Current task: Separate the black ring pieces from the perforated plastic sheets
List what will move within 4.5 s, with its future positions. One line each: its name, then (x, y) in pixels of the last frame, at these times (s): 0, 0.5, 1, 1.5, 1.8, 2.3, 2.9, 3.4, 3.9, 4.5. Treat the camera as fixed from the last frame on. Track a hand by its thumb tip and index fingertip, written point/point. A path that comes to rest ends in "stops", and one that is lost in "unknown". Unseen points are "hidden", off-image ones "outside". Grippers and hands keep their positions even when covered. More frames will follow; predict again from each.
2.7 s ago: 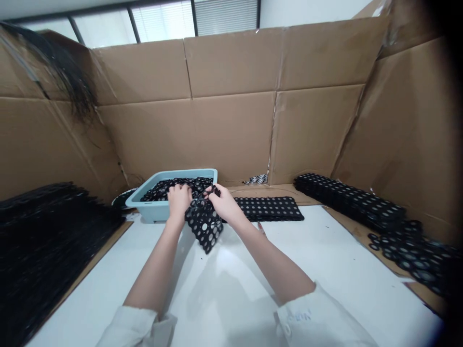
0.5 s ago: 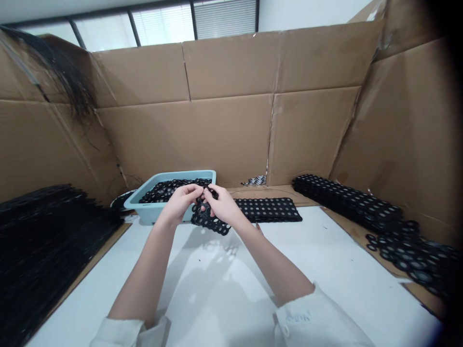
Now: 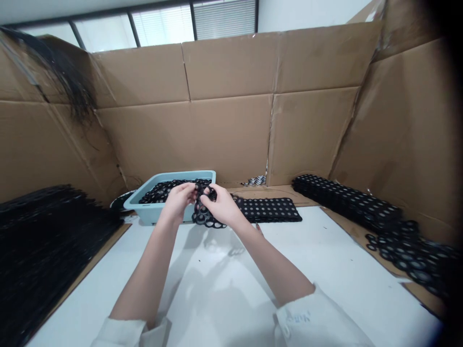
black perforated plastic sheet: (205, 210) (200, 209) (206, 217) (207, 220) (212, 211) (213, 212) (212, 212) (206, 206) (208, 210) (207, 213)
left hand: (198, 186)/(199, 190) (187, 184)/(187, 187) (192, 185)/(192, 186) (201, 198)/(201, 195) (209, 190)/(208, 194) (201, 189)/(194, 202) (180, 184)/(179, 194) (186, 192)/(185, 194) (189, 186)/(190, 188) (199, 197)/(201, 205)
right hand: (203, 196)/(206, 197) (199, 197)/(202, 198) (202, 194)/(206, 195) (204, 192)/(207, 195) (213, 184)/(215, 188) (211, 185)/(214, 190) (213, 182)/(213, 188) (208, 185)/(207, 190) (209, 185)/(208, 190) (203, 192)/(205, 198)

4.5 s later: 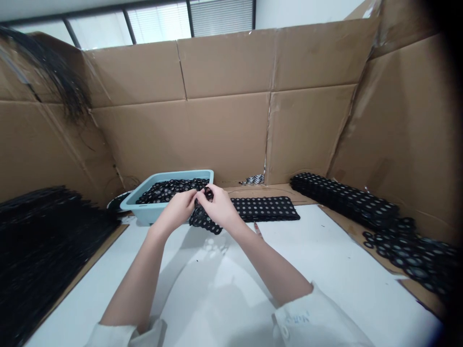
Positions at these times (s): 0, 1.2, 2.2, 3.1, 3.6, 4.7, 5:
black perforated plastic sheet: (203, 213) (204, 207) (209, 203) (199, 207) (207, 204) (207, 214) (202, 210)
left hand: (195, 197)/(198, 205) (198, 193)/(199, 189) (201, 195)/(203, 194) (181, 180)/(185, 178) (185, 183)/(190, 180) (154, 181)/(156, 179) (194, 182)/(196, 185)
right hand: (199, 192)/(201, 198) (199, 190)/(204, 192) (202, 189)/(202, 192) (197, 188)/(201, 191) (201, 182)/(204, 192) (201, 193)/(205, 205) (199, 200)/(197, 204)

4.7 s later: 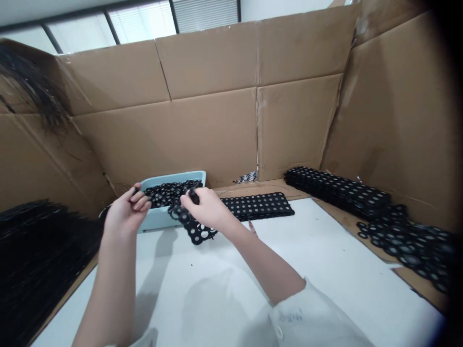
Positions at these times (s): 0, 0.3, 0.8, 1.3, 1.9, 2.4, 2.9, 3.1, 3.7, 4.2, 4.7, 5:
black perforated plastic sheet: (192, 218) (189, 214) (189, 218) (189, 217) (183, 227) (193, 219) (186, 226) (187, 225) (186, 232) stops
handful of black rings: (135, 193) hidden hidden hidden (112, 188) hidden hidden hidden hidden hidden hidden hidden
left hand: (139, 187)/(140, 186) (179, 186)/(183, 188) (185, 193)/(184, 207) (186, 192)/(181, 206) (119, 183)/(125, 187) (183, 196)/(188, 202) (181, 194)/(186, 200) (179, 193)/(183, 202) (180, 196)/(182, 207) (182, 197)/(182, 208) stops
right hand: (186, 197)/(190, 209) (186, 204)/(184, 208) (179, 196)/(181, 208) (181, 197)/(181, 209) (182, 209)/(182, 219) (184, 196)/(188, 201) (179, 200)/(182, 205) (177, 199)/(179, 204) (180, 198)/(180, 209) (180, 200)/(183, 212) stops

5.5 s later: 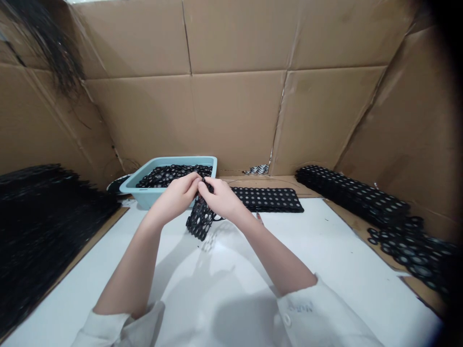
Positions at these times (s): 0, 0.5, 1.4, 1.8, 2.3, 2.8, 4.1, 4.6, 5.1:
black perforated plastic sheet: (201, 212) (201, 211) (203, 198) (207, 195) (210, 199) (212, 204) (206, 203) stops
right hand: (200, 184)/(203, 194) (201, 185)/(202, 196) (208, 177)/(204, 176) (209, 175)/(203, 174) (210, 175)/(205, 164) (212, 171)/(206, 168) (197, 185)/(197, 187) (201, 185)/(198, 184) (201, 186)/(200, 186)

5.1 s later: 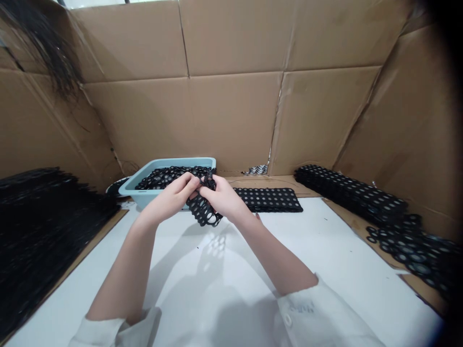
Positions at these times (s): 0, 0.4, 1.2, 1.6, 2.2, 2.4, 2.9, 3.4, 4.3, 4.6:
black perforated plastic sheet: (205, 203) (207, 207) (204, 206) (204, 205) (206, 211) (221, 205) (209, 202) (213, 204) (200, 202) (210, 199)
left hand: (200, 179)/(194, 193) (197, 178)/(193, 194) (201, 178)/(195, 193) (202, 175)/(203, 188) (205, 180)/(204, 193) (187, 170)/(184, 185) (202, 177)/(198, 192) (207, 180)/(207, 196) (177, 172)/(182, 177) (188, 178)/(184, 192)
right hand: (200, 187)/(199, 187) (198, 186)/(196, 187) (199, 183)/(199, 186) (189, 195)/(197, 187) (201, 201)/(207, 198) (205, 201)/(213, 197) (200, 183)/(200, 183) (202, 179)/(204, 182) (197, 196)/(193, 198) (201, 180)/(206, 181)

